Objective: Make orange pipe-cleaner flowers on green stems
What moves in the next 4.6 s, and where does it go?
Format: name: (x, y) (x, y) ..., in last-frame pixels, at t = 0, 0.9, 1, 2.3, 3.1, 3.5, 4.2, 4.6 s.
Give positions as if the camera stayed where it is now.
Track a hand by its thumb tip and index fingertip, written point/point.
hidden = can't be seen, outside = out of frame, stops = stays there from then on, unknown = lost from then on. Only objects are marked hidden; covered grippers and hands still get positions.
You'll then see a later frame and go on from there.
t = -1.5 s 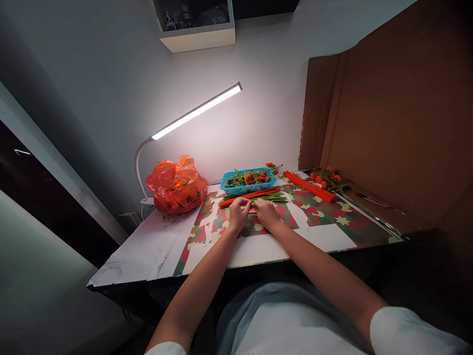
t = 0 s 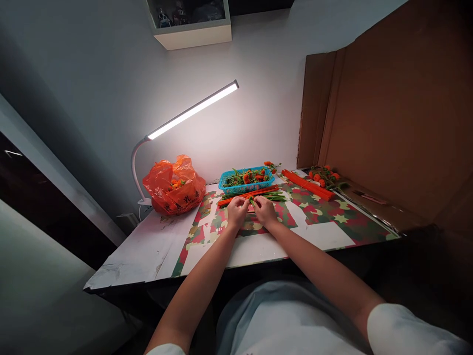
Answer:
orange pipe-cleaner flower with green stem: (251, 201) (250, 201) (250, 201) (252, 202) (253, 204) (250, 200) (252, 203) (231, 195)
left hand: (249, 199)/(247, 205) (248, 199)/(248, 204) (247, 198)/(248, 202) (252, 202)/(251, 202) (254, 205)/(252, 206) (250, 199)/(248, 198) (251, 204)/(253, 201) (233, 195)/(231, 195)

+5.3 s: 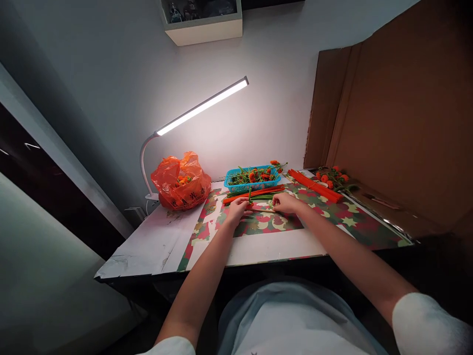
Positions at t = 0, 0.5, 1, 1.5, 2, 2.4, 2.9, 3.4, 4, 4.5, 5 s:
orange pipe-cleaner flower with green stem: (249, 200) (264, 208) (261, 200) (254, 198) (263, 202) (267, 204) (268, 205) stops
roll of green floral tape: (276, 205) (283, 206) (285, 210) (281, 209) (275, 210) (274, 215) (276, 217) (277, 220) (278, 221) stops
left hand: (250, 202)/(250, 200) (264, 210)/(262, 207) (261, 204)/(258, 201) (256, 200)/(254, 199) (260, 207)/(261, 203) (266, 209)/(266, 207) (269, 207)/(266, 210) (266, 206)/(264, 209) (267, 209)/(264, 211) (267, 210)/(262, 213) (266, 204)/(258, 206)
right hand: (276, 209)/(274, 206) (286, 213)/(287, 210) (270, 197)/(268, 192) (279, 212)/(276, 212) (268, 205)/(270, 208) (267, 206)/(269, 208) (265, 208)/(267, 208) (267, 207)/(266, 209) (265, 209)/(268, 211) (263, 208)/(263, 211) (264, 207)/(267, 209)

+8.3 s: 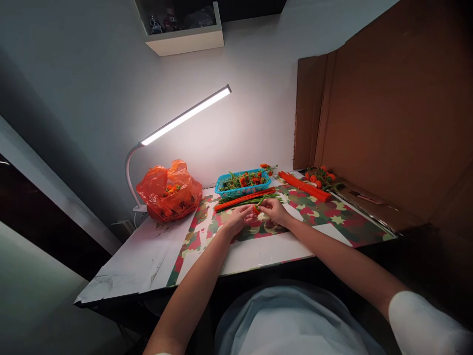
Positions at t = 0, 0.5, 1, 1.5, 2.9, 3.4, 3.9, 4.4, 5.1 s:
left hand: (254, 206)/(256, 207) (255, 205)/(255, 207) (258, 207)/(257, 209) (262, 211)/(257, 207) (258, 212)/(255, 215) (257, 211)/(253, 216) (256, 207)/(257, 213) stops

